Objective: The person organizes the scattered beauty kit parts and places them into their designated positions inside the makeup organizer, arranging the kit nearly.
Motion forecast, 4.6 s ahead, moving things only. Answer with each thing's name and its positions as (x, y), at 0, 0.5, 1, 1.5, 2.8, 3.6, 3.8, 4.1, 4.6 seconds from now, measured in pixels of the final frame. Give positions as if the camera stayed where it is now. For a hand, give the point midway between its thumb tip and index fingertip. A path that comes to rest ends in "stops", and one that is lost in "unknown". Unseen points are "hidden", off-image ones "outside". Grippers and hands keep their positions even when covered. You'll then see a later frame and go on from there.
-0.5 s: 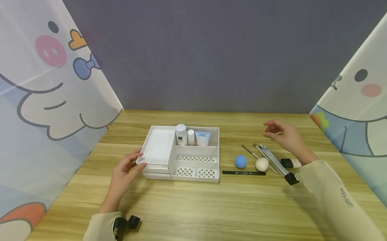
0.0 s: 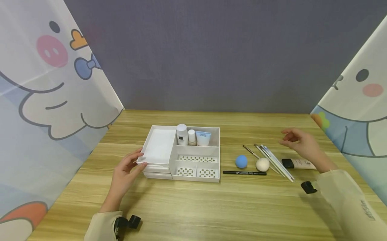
beige BB cream tube with black cap: (301, 164) (301, 164) (301, 164) (301, 163) hidden (302, 147) (301, 145) (298, 143) (289, 140)
right hand: (286, 139) (303, 147) (315, 153) (319, 163) unknown

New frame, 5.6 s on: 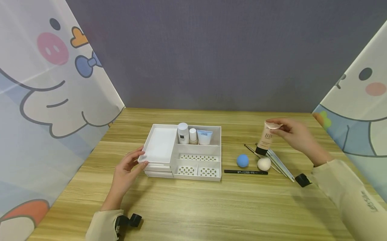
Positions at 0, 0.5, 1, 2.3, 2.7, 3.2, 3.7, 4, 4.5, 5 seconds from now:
beige BB cream tube with black cap: (267, 139) (254, 139) (244, 137) (222, 131) (219, 132) (217, 134) (215, 137) (215, 138) stops
right hand: (273, 126) (258, 127) (248, 126) (227, 122) (222, 124) (218, 128) (216, 130) (215, 134) (213, 138) (213, 138)

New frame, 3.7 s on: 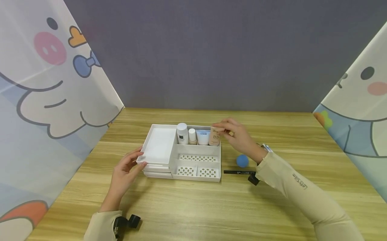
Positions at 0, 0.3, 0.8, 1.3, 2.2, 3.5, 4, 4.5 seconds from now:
right hand: (216, 131) (214, 134) (212, 138) (213, 138) (231, 138) (244, 173) (245, 179) (247, 181)

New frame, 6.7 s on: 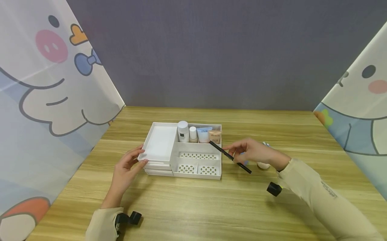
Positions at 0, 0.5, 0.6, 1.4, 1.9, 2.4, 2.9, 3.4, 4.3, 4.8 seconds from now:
black makeup pencil: (230, 157) (215, 150) (213, 149) (200, 150) (198, 151) (197, 155) hidden hidden hidden hidden
right hand: (230, 156) (215, 151) (212, 151) (200, 151) (199, 152) (199, 155) (200, 153) (204, 149) (236, 142) (247, 148)

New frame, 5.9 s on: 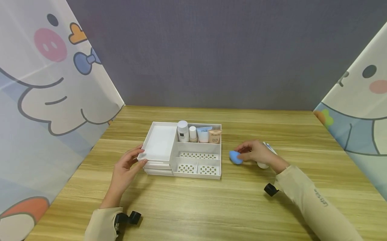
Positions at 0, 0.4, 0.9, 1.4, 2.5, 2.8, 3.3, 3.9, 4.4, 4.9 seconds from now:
blue makeup sponge: (236, 157) (234, 157) (238, 154) (236, 147) (208, 152) (199, 157) (190, 162) (185, 167) stops
right hand: (238, 156) (236, 156) (240, 152) (239, 144) (209, 150) (200, 156) (188, 163) (183, 171) (184, 171) (187, 167)

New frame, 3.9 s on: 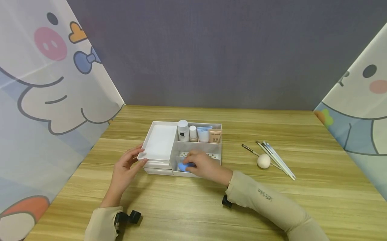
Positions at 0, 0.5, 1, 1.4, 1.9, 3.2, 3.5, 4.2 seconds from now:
right hand: (183, 170) (184, 170) (187, 167) (198, 162) (219, 158) (261, 156) (267, 156) (261, 159)

